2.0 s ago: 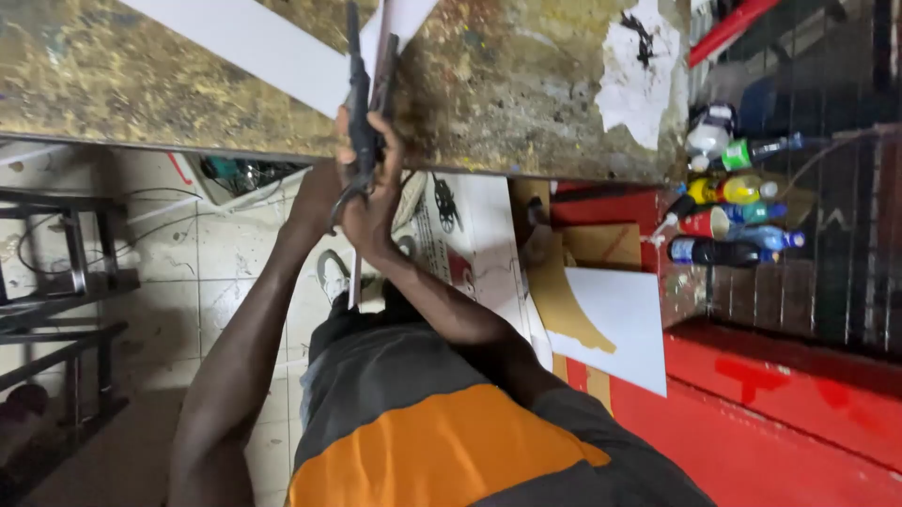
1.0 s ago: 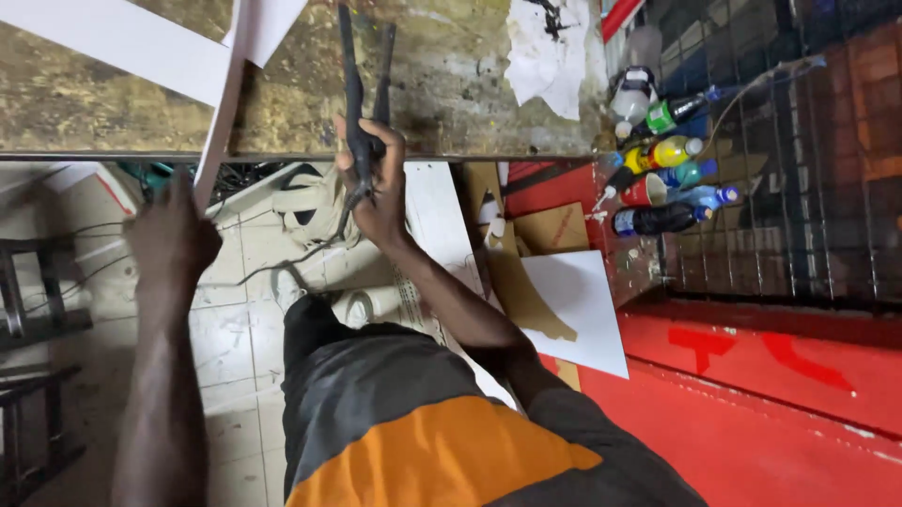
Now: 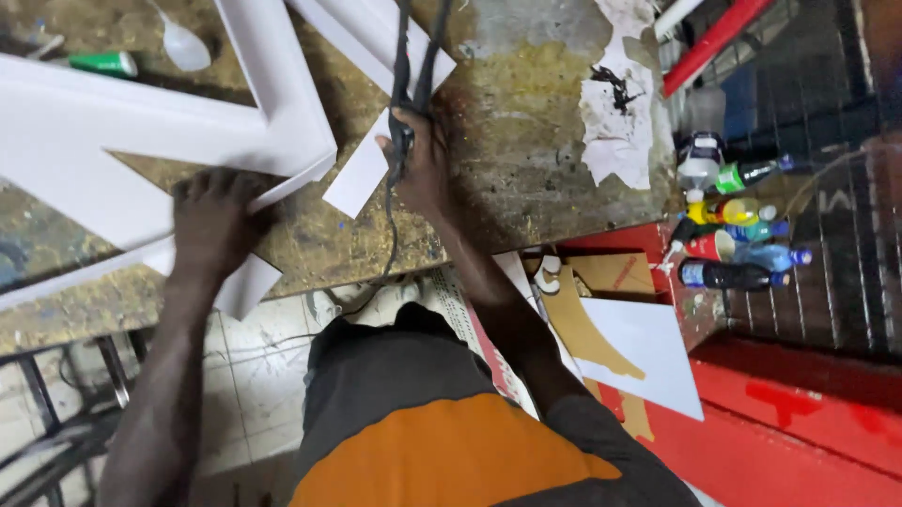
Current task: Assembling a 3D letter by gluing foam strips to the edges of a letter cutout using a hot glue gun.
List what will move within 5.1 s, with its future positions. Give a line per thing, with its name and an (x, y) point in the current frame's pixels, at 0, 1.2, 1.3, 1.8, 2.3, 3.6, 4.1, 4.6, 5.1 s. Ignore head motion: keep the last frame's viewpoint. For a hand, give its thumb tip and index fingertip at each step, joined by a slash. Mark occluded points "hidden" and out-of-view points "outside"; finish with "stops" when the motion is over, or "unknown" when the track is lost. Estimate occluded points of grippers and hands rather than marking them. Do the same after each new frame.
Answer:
black corded flat iron: (409, 87) (429, 123) (428, 120) (437, 114) (427, 106) (454, 109) (468, 108) (467, 154) (426, 158)
white foam letter M: (233, 120) (296, 126) stops
long white foam strip: (158, 249) (194, 234) (195, 236) (197, 233) (211, 230) (201, 231) (219, 229) (218, 232) (193, 235)
left hand: (271, 215)/(259, 187) (318, 200)/(311, 196) (319, 202)/(313, 198) (339, 188)/(338, 174) (346, 192)/(336, 188) (323, 207)/(310, 183) (323, 195)/(311, 189) (320, 196)/(311, 193) (312, 204)/(307, 195)
right hand: (378, 138)/(396, 108) (414, 189)/(420, 168) (414, 187)/(419, 168) (417, 173)/(425, 149) (412, 161)/(418, 140) (459, 168)/(484, 131) (491, 166)/(523, 115) (447, 186)/(473, 130) (407, 150)/(432, 152)

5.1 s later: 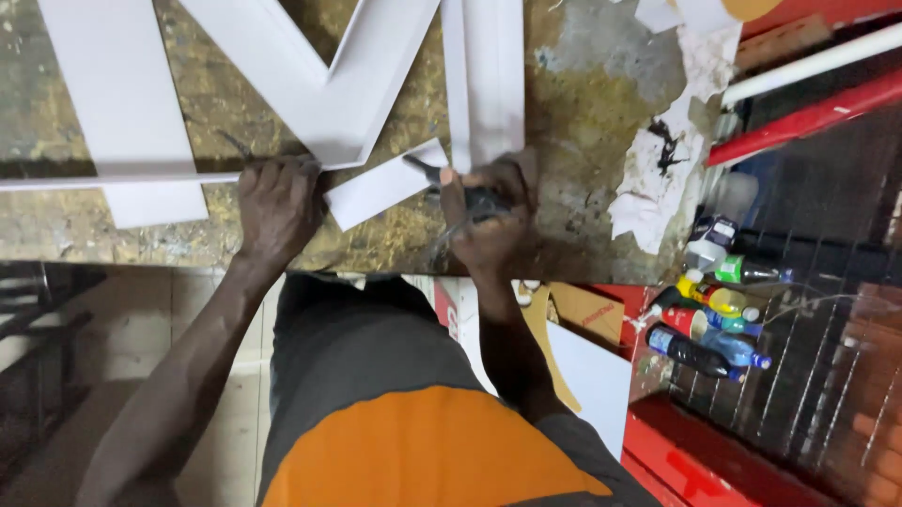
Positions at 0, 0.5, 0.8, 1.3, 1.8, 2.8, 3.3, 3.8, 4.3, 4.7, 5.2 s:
black corded flat iron: (468, 194) (471, 191) (435, 169) (368, 145) (363, 152) (341, 152) (339, 171) (353, 179) (347, 171) (331, 157) (331, 176)
long white foam strip: (166, 179) (161, 178) (166, 174) (158, 164) (150, 161) (138, 165) (129, 170) (130, 166) (140, 175) (127, 173) (116, 175)
left hand: (316, 177)/(314, 167) (320, 176)/(319, 169) (318, 177)/(320, 162) (323, 177)/(317, 150) (321, 177)/(316, 147) (323, 176)/(318, 144) (307, 170)/(318, 132) (300, 157)/(324, 109) (315, 166)/(332, 131) (339, 172)/(327, 148) (327, 171)/(321, 132)
right hand: (450, 178)/(477, 189) (433, 202)/(440, 174) (485, 242)/(432, 161) (395, 195)/(357, 139) (397, 193)/(357, 149) (359, 197)/(336, 149) (327, 206)/(329, 160) (358, 207)/(339, 157) (342, 206)/(318, 156) (333, 192)/(312, 154) (314, 208)/(309, 165)

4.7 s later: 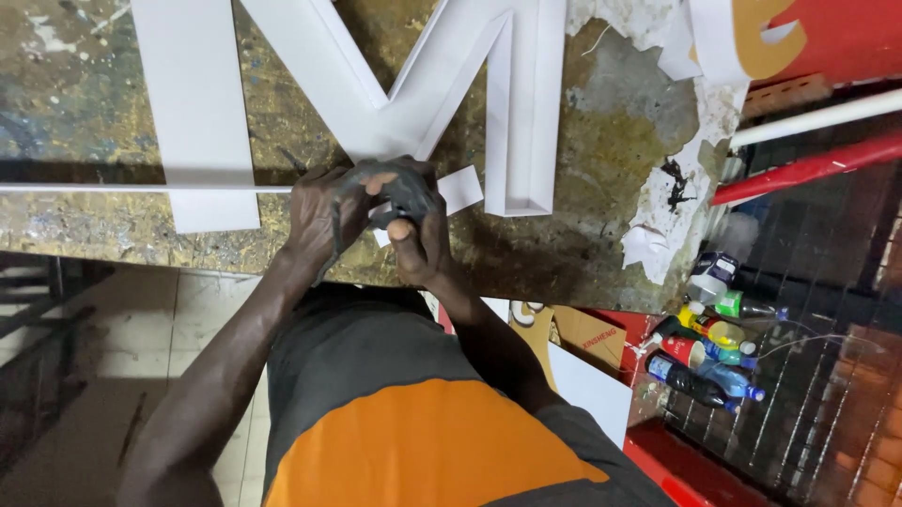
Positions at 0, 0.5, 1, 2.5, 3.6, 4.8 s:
black corded flat iron: (397, 194) (403, 214) (406, 213) (405, 227) (401, 220) (398, 216)
long white foam strip: (190, 189) (180, 190) (183, 196) (152, 197) (149, 181) (157, 160)
right hand: (400, 227)/(376, 188) (389, 243)/(381, 201) (404, 233)/(397, 187) (407, 235)/(388, 200) (401, 229)/(395, 169) (399, 220)/(395, 160)

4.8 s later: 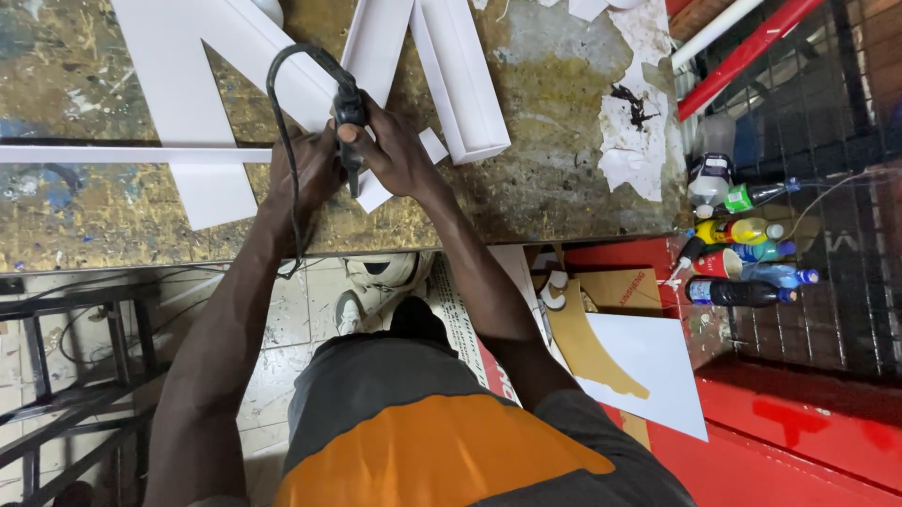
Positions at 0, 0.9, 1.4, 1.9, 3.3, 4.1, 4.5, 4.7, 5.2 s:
black corded flat iron: (350, 130) (353, 129) (355, 129) (356, 127) (355, 128) (449, 111) (431, 140) (418, 154) (400, 143)
long white foam strip: (162, 155) (163, 126) (146, 112) (144, 72) (217, 31) (238, 56) (245, 63) (246, 63) (249, 70)
left hand: (340, 160)/(337, 133) (343, 165)/(327, 152) (337, 166)/(325, 149) (340, 165)/(327, 147) (327, 147)/(326, 124) (323, 134)/(318, 125) (325, 133)/(319, 124) (325, 133)/(317, 129) (328, 144)/(317, 131)
right hand: (346, 121)/(336, 87) (349, 124)/(338, 116) (347, 123)/(341, 100) (350, 120)/(341, 103) (346, 120)/(344, 117) (490, 110)/(469, 84) (392, 138)/(423, 113) (389, 149)/(409, 123) (372, 135)/(385, 119)

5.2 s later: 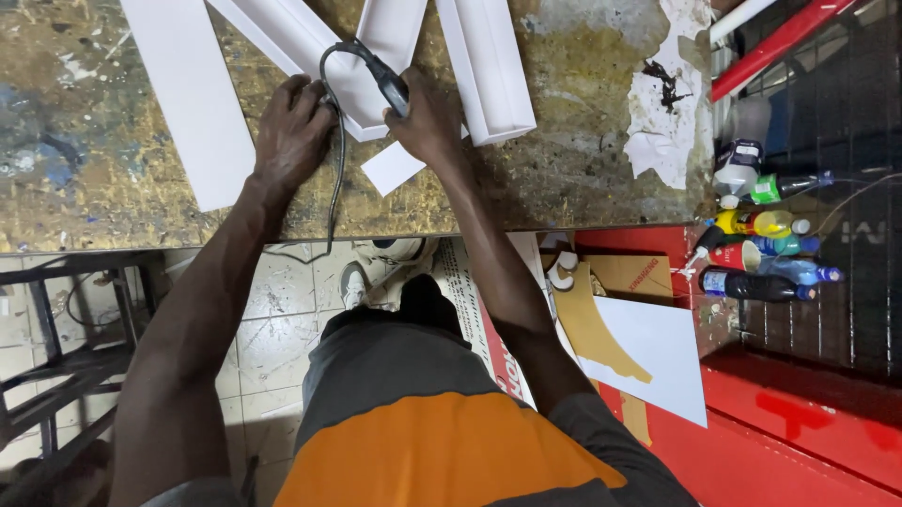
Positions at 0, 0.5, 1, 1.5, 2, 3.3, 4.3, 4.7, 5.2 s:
black corded flat iron: (414, 120) (431, 103) (446, 92) (446, 88) (430, 103) (432, 110) (430, 115) (430, 119) (346, 91)
white foam letter M: (338, 62) (322, 54) (322, 61) (342, 55) (321, 48) (261, 52) stops
long white foam strip: (251, 34) (207, 40) (200, 70) (231, 72) (225, 62) (146, 50) (142, 52) (139, 45) (134, 41)
left hand: (337, 119)/(326, 105) (358, 122)/(349, 111) (370, 128)/(363, 112) (368, 122)/(364, 117) (369, 116)/(357, 120) (224, 74)/(209, 59) (229, 78)/(202, 74) (225, 69)/(201, 69) (210, 68)/(195, 70)
right hand: (384, 110)/(399, 93) (406, 103)/(406, 71) (413, 88)/(409, 53) (404, 90)/(410, 52) (397, 108)/(407, 71) (394, 107)/(409, 77) (394, 106)/(395, 77) (392, 100)/(398, 74) (326, 90)/(296, 54)

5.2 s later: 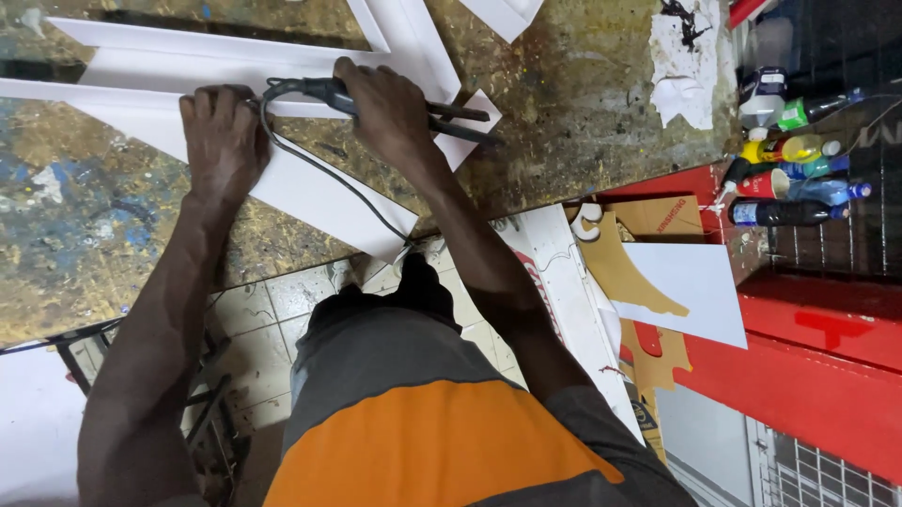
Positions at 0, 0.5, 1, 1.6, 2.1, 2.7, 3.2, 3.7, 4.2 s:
black corded flat iron: (392, 107) (392, 112) (393, 110) (395, 111) (414, 133) (383, 130) (269, 67) (202, 52) (185, 58)
long white foam strip: (190, 101) (186, 103) (184, 105) (188, 105) (192, 110) (190, 109) (169, 99) stops
left hand: (260, 111)/(249, 117) (234, 116)/(253, 99) (212, 107)/(218, 102) (226, 109)/(216, 111) (220, 109)/(215, 112) (227, 113)/(220, 115) (218, 111)/(229, 107) (219, 100)/(218, 104) (222, 98)/(219, 108)
right hand: (371, 110)/(341, 81) (368, 103)/(342, 81) (369, 109)/(345, 85) (367, 108)/(347, 84) (403, 159)/(371, 116) (346, 185)/(358, 113) (239, 117)/(270, 31) (189, 89)/(194, 26) (163, 92)/(174, 36)

